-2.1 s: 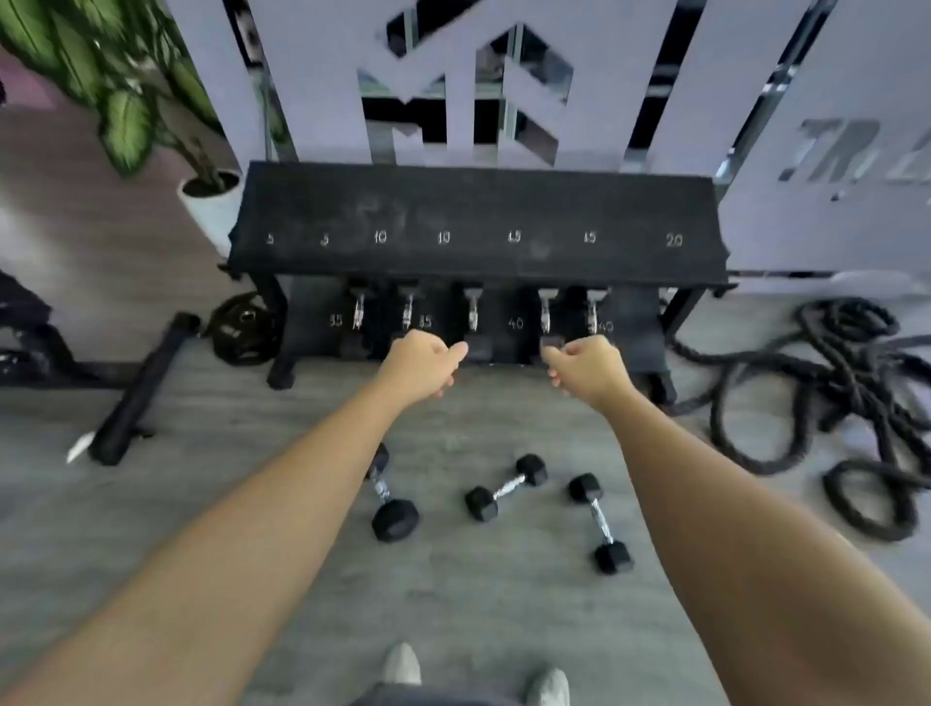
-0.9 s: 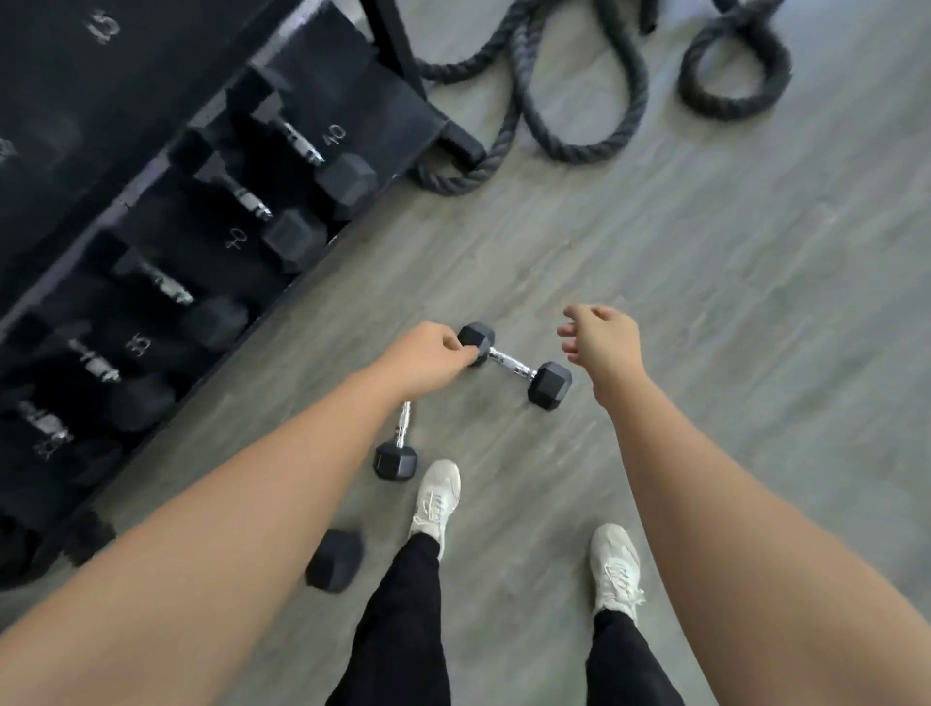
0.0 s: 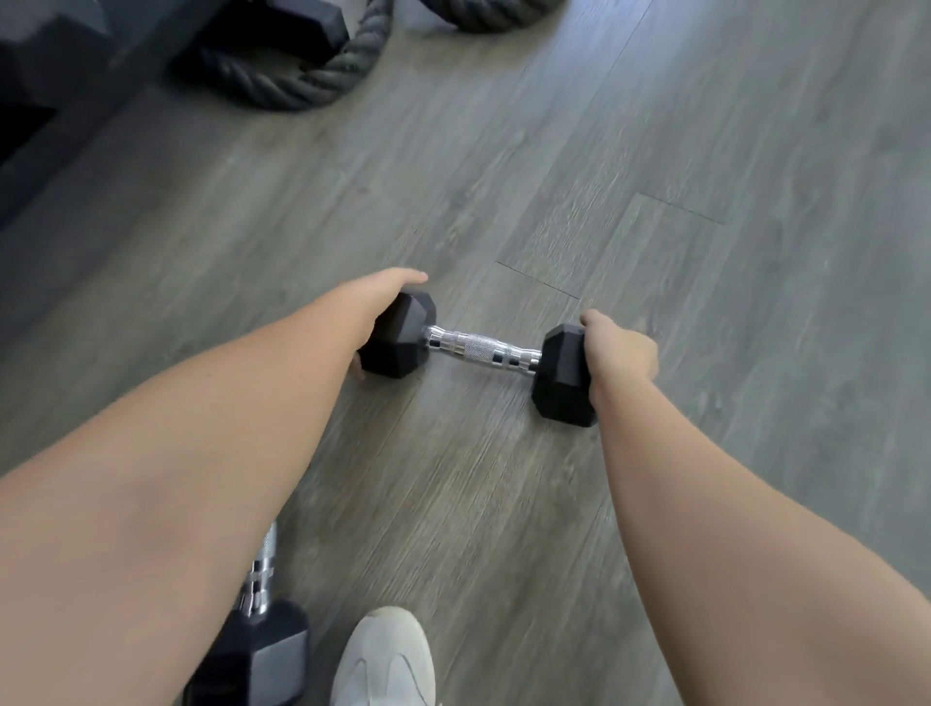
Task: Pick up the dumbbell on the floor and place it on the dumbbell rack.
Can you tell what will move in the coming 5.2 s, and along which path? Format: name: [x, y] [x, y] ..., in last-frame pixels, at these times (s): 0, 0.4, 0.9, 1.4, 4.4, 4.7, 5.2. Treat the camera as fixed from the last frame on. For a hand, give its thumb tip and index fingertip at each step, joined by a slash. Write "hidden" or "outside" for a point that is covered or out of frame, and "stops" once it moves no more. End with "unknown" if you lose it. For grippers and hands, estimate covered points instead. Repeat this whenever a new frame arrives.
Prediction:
small black hex dumbbell: [482, 351] [485, 349] outside hidden hidden hidden hidden
left hand: [436, 278]/[396, 303] [428, 294]/[408, 315] outside unknown
right hand: [585, 314]/[589, 340] [561, 328]/[569, 339] unknown

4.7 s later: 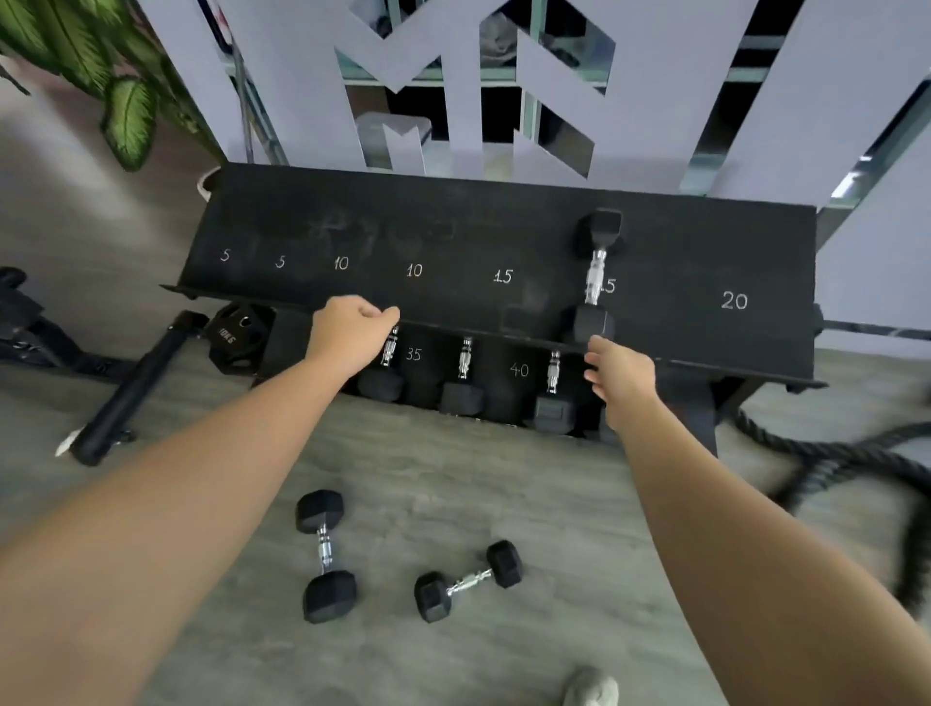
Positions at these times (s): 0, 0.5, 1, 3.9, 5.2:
small black hex dumbbell: [468, 581] [468, 581] [469, 581] [494, 267] [494, 267]
left hand: [391, 308]/[384, 332] [398, 510]/[395, 529] [436, 569]/[432, 588] [394, 216]/[393, 235] [142, 278]/[145, 303]
right hand: [593, 351]/[596, 351] [495, 485]/[497, 492] [482, 541]/[498, 553] [486, 180]/[499, 184] [253, 271]/[256, 286]

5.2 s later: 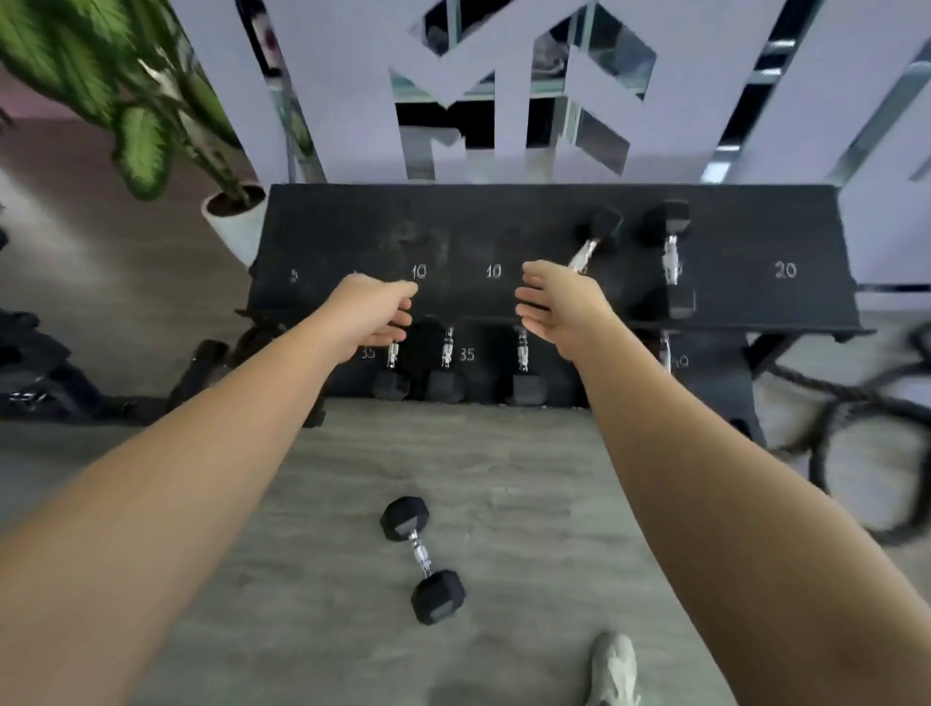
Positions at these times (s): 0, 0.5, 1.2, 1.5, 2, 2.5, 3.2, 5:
large black hex dumbbell: [422, 558] [422, 558] [422, 558] [422, 558] [421, 554] [419, 554] [418, 554] [329, 351]
left hand: [414, 286]/[411, 309] [403, 347]/[394, 360] [427, 448]/[413, 452] [432, 491]/[420, 484] [426, 509]/[420, 509] [426, 511]/[415, 514] [423, 513]/[412, 514] unknown
right hand: [523, 269]/[522, 282] [466, 389]/[464, 398] [460, 514]/[453, 519] [462, 554]/[462, 566] [461, 586]/[454, 589] [453, 581]/[446, 594] [451, 578]/[442, 593] [361, 369]/[360, 383]

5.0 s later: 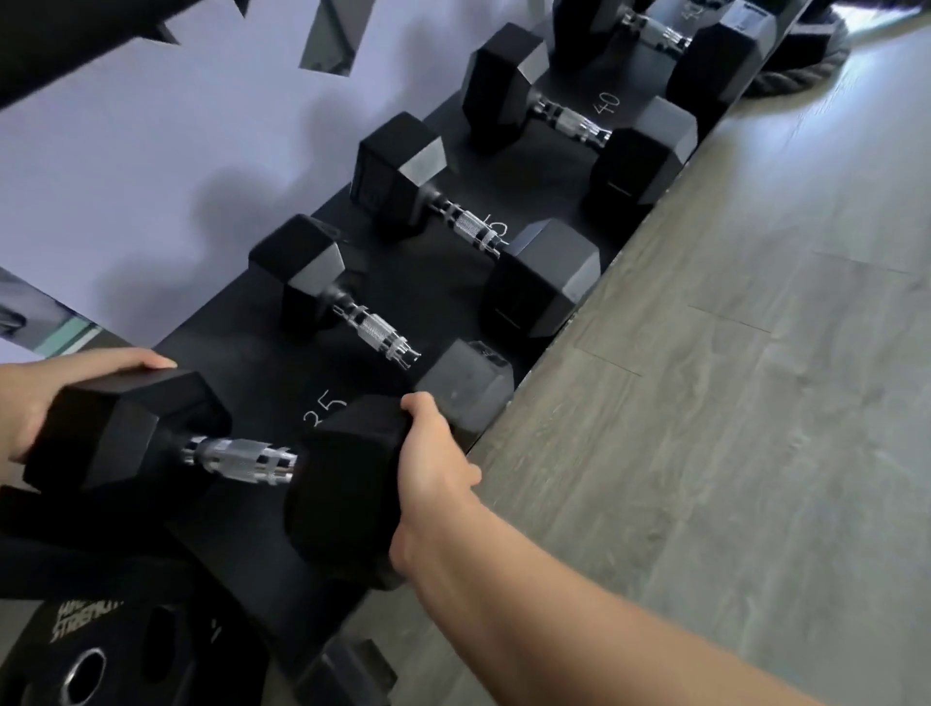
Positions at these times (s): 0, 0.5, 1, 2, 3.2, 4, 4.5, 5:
large black hex dumbbell: [243, 460] [213, 438] [222, 443] [228, 459] [222, 466] [260, 445] stops
right hand: [395, 395]/[413, 458] [351, 379]/[387, 444] [353, 382]/[353, 416] [380, 434]/[369, 467] [291, 447]/[308, 477] [343, 447]/[343, 477] [329, 448]/[328, 476] [347, 449]/[345, 472]

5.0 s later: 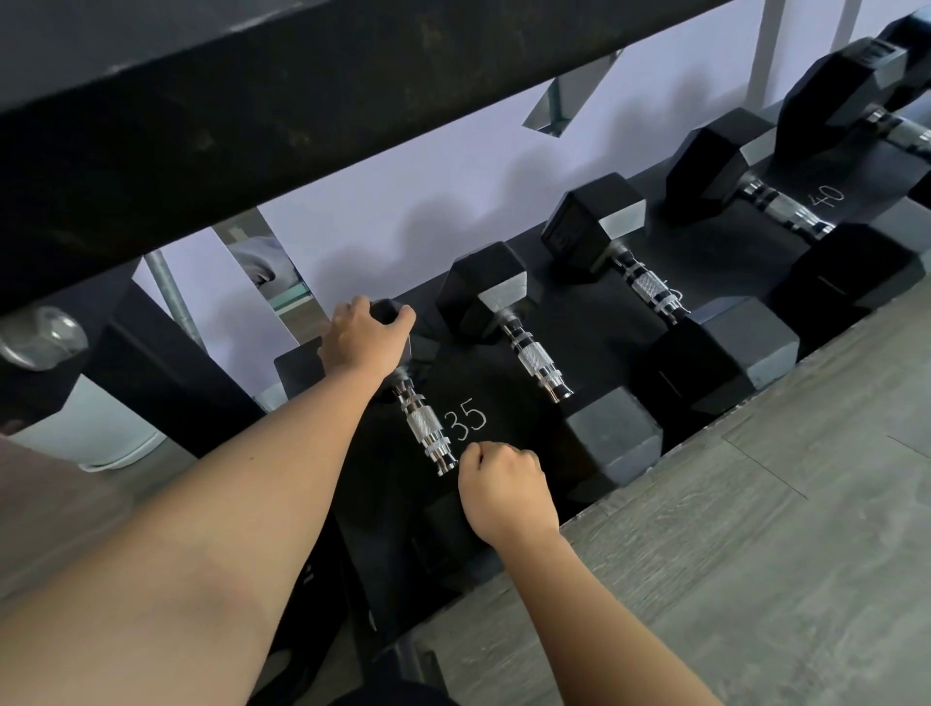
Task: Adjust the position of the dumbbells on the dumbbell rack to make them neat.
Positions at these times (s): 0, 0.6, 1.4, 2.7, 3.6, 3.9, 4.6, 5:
large black hex dumbbell: [425, 425] [449, 409] hidden hidden hidden hidden hidden hidden
left hand: [405, 305]/[374, 312] [580, 270]/[561, 266] unknown
right hand: [488, 454]/[486, 473] [687, 321]/[673, 352] unknown

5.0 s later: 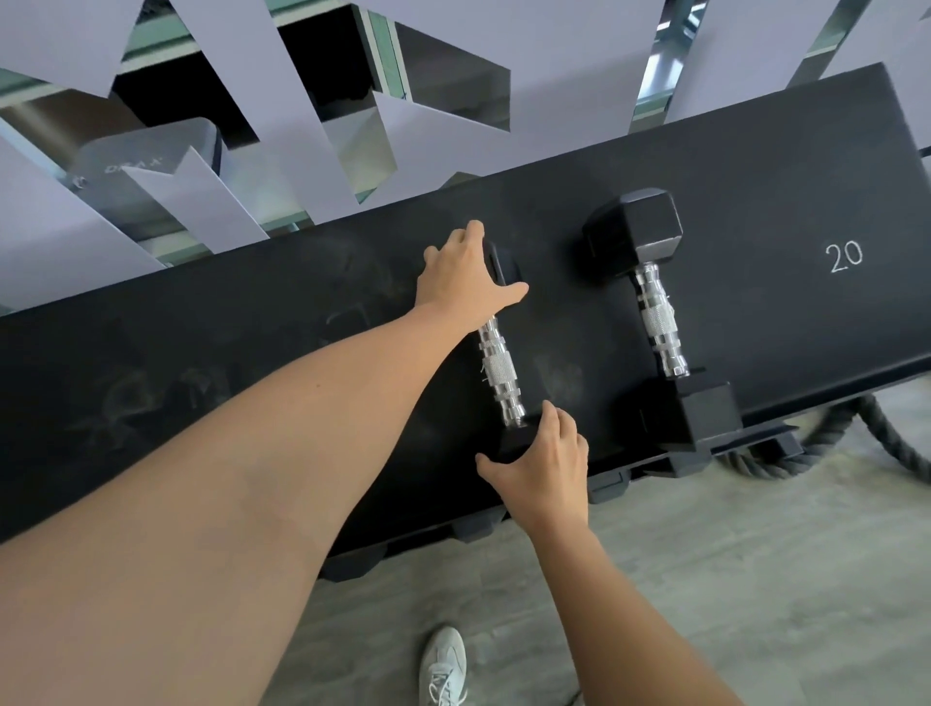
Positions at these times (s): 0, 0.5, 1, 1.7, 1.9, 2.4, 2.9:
small black hex dumbbell: [499, 368] [492, 369] [478, 379] [487, 381] stops
left hand: [525, 283]/[476, 231] [524, 284]/[480, 229] [503, 290]/[451, 248] [627, 223]/[581, 182] [700, 237]/[650, 173] [703, 234]/[666, 188] [714, 234]/[672, 183]
right hand: [477, 454]/[549, 402] [462, 452]/[527, 410] [459, 464]/[517, 418] [652, 361]/[693, 353] [643, 389]/[725, 362] [646, 396]/[717, 362] [657, 395]/[732, 363]

